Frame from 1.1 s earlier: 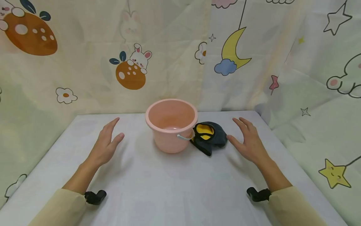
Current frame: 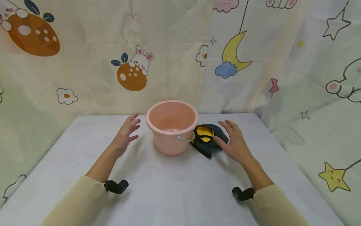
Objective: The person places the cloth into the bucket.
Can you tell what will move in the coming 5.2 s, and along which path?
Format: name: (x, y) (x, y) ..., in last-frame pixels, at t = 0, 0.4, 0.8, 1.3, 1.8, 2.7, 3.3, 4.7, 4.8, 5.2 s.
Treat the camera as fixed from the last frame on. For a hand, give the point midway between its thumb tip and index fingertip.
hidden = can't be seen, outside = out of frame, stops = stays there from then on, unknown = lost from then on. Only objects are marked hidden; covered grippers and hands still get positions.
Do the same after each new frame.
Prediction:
dark green and yellow cloth: (209, 138) (209, 138) (209, 138) (206, 138) (206, 138) (215, 129) (222, 119) (198, 96) (194, 94) (180, 100)
left hand: (138, 117) (144, 115) (149, 117) stops
right hand: (219, 130) (214, 131) (208, 134) (204, 143) (209, 144) (220, 133) (228, 123) (203, 98) (200, 97) (186, 102)

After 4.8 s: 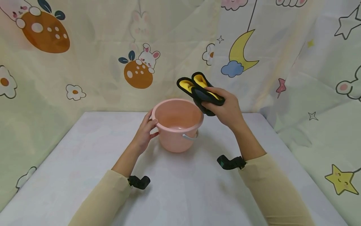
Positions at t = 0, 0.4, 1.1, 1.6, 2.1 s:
dark green and yellow cloth: (201, 93) (186, 98) (175, 110) (173, 114) (172, 118)
right hand: (206, 96) (192, 100) (180, 113) (178, 118) (177, 119)

